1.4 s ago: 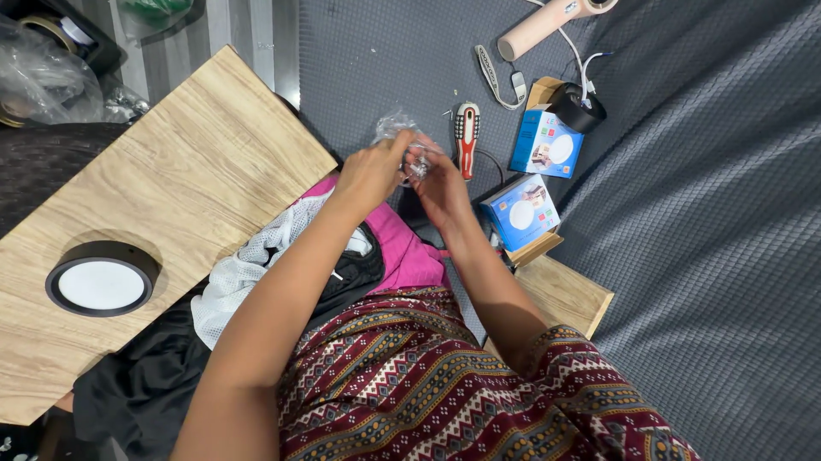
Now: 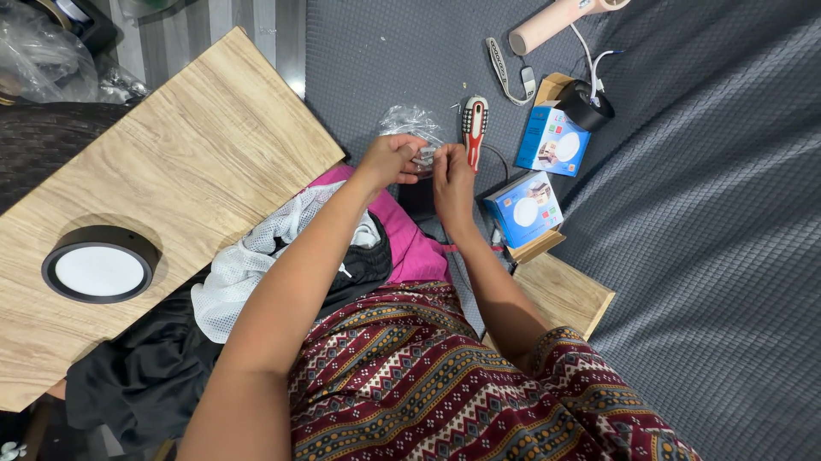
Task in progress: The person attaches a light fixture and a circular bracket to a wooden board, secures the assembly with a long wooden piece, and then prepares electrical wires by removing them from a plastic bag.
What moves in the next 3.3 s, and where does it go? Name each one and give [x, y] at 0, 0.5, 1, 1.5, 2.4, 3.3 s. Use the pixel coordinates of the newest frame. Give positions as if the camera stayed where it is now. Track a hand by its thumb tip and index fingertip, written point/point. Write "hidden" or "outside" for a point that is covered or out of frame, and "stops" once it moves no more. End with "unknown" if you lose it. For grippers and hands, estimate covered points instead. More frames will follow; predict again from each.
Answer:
small clear plastic bag: [427, 158] [429, 157] [425, 160] [427, 159] [444, 165] hidden
right hand: [441, 148]/[440, 155] [435, 157]/[438, 154] [437, 161]/[435, 156] [432, 159]/[436, 153] [461, 166]/[462, 164] [416, 158]/[418, 145]

